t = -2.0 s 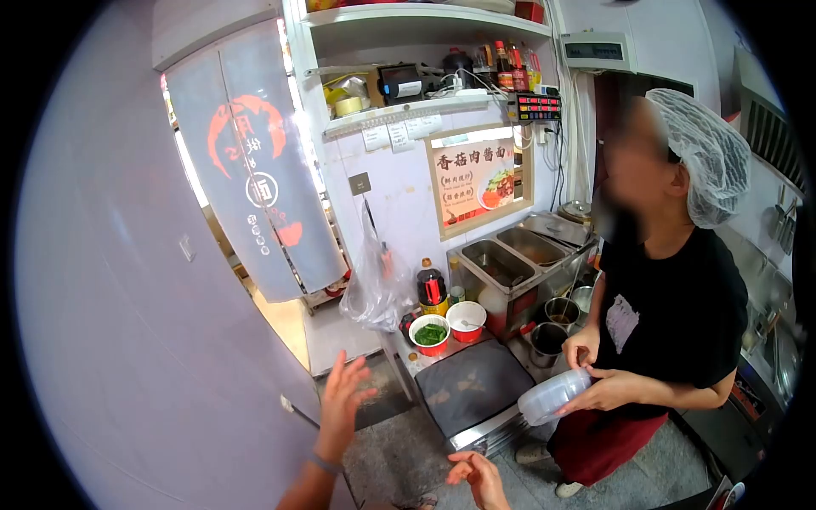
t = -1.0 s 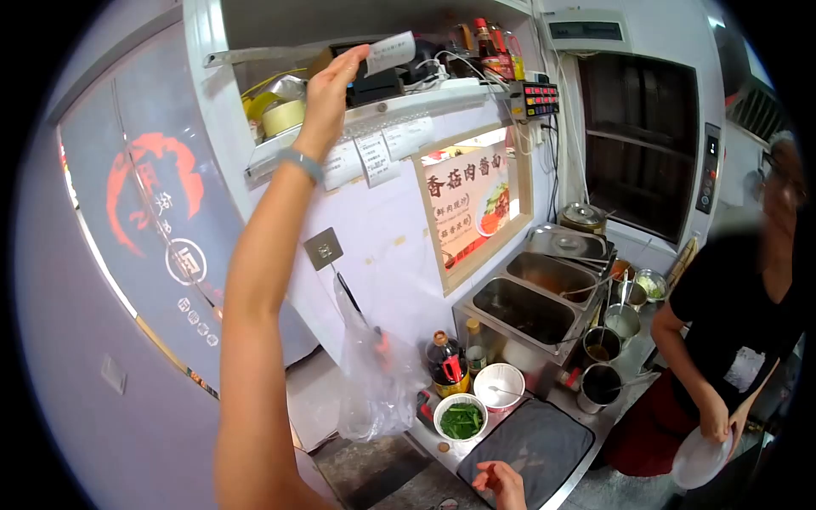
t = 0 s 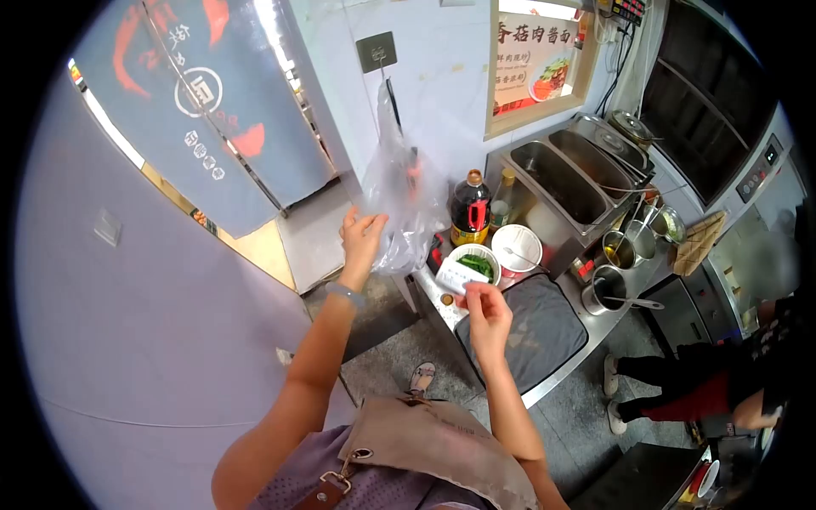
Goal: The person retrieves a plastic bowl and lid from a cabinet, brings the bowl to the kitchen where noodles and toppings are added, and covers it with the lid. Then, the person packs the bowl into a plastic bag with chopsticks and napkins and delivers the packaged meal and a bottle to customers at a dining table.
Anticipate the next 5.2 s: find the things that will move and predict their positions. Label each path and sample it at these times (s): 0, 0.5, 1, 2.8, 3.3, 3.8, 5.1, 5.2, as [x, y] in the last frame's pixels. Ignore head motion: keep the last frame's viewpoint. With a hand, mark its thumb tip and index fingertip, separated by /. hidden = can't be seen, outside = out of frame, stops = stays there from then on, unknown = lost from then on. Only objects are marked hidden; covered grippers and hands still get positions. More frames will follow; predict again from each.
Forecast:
left hand: [380, 220]/[379, 217] [338, 223]/[345, 218] [332, 229]/[342, 218] unknown
right hand: [471, 292]/[471, 284] [379, 246]/[380, 237] [367, 257]/[367, 256] unknown

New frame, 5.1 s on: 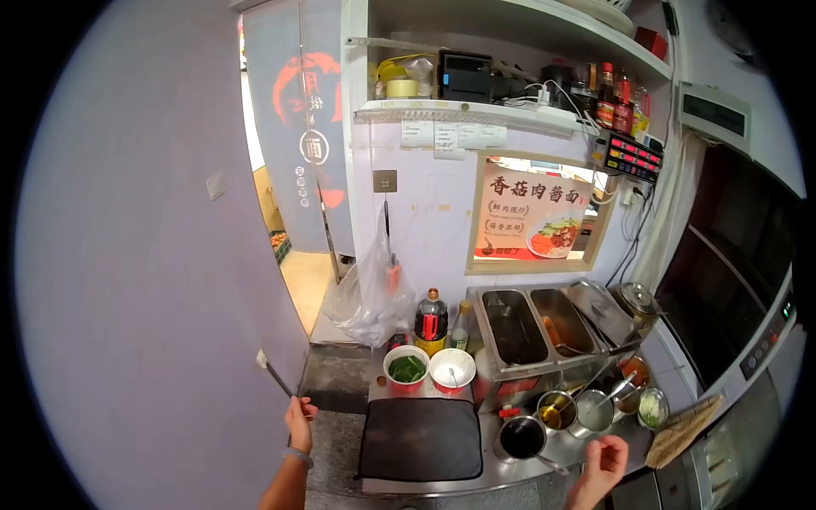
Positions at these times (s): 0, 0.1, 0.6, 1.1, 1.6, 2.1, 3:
left hand: [291, 399]/[309, 404] [287, 397]/[304, 401] [306, 258]/[319, 250] [380, 133]/[397, 141] [386, 128]/[407, 137] stops
right hand: [594, 445]/[606, 440] [571, 458]/[582, 452] outside [390, 504]/[393, 505] [358, 468]/[363, 469] [354, 468]/[360, 468] [346, 462]/[353, 460]

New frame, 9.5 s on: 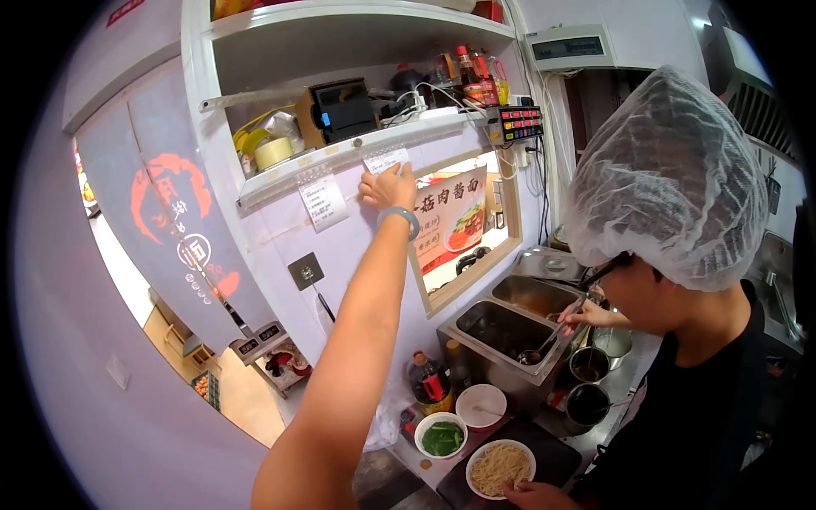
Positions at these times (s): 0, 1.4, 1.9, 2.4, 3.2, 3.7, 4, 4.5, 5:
piece of leafy green vegetable: hidden hidden hidden hidden hidden hidden [463, 433] [453, 424] [445, 425]
left hand: [407, 168]/[395, 165] [363, 409]/[362, 418] [332, 419]/[341, 417] [313, 440]/[335, 440] [280, 448]/[301, 452] [281, 447]/[304, 452] [275, 450]/[298, 454] [289, 449]/[312, 452] [427, 419]/[430, 416]
right hand: [521, 487]/[507, 484] outside outside outside [441, 425]/[441, 420] [454, 438]/[451, 440] [450, 434]/[448, 430] [442, 425]/[443, 422] [434, 426]/[435, 423]

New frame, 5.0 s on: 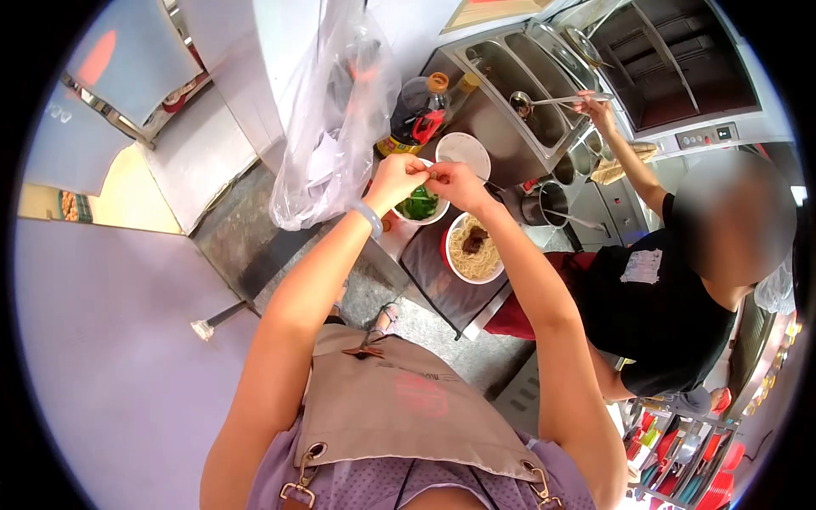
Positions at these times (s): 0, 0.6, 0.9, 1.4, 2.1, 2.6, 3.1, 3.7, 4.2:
piece of leafy green vegetable: [423, 178] [417, 183] [422, 184] [421, 185] [419, 186] [421, 207] [474, 252] [474, 265] [474, 265]
left hand: [424, 173]/[423, 169] [412, 174]/[412, 171] [390, 184]/[391, 179] [318, 238]/[321, 236] [307, 243]/[312, 240] [310, 255]/[315, 251] [342, 254]/[346, 252] [399, 272]/[399, 264] [411, 257]/[406, 247]
right hand: [429, 184]/[427, 178] [424, 181]/[420, 176] [422, 182]/[422, 180] [407, 211]/[410, 198] [434, 184]/[433, 177] [440, 207]/[438, 200] [494, 260]/[494, 256] [491, 300]/[503, 304] [470, 305]/[477, 306]

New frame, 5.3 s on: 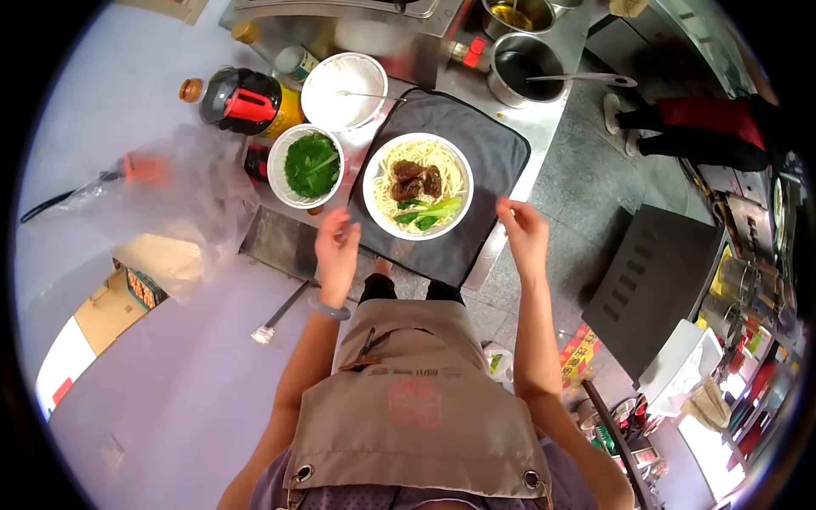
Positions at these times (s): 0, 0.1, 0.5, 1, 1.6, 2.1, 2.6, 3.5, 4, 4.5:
bowl of noodles: [417, 186] [417, 186] [416, 187] [382, 252] [210, 316] [152, 258] [136, 222] [145, 234] [148, 237] [145, 215]
piece of leafy green vegetable: [427, 213] [427, 213] [427, 213] [399, 281] [227, 332] [161, 269] [140, 238] [147, 250] [150, 248] [143, 221]
gray printed door curtain: [75, 333] [75, 333] [75, 333] [75, 333] [75, 333] [75, 333] [60, 262] [73, 298] hidden hidden
left hand: [355, 225]/[342, 210] [366, 217]/[361, 204] [370, 209]/[369, 204] [334, 280]/[333, 274] [195, 348]/[196, 344] [141, 283]/[143, 281] [124, 225]/[126, 227] [123, 220]/[129, 227] [122, 216]/[129, 217] [127, 189]/[133, 190]
right hand: [500, 209]/[500, 204] [482, 181]/[482, 175] [466, 164]/[466, 164] [427, 224]/[429, 224] [210, 286]/[212, 282] [147, 228]/[150, 226] [135, 215]/[137, 213] [152, 238]/[154, 236] [157, 255]/[159, 249] [155, 253]/[157, 242]

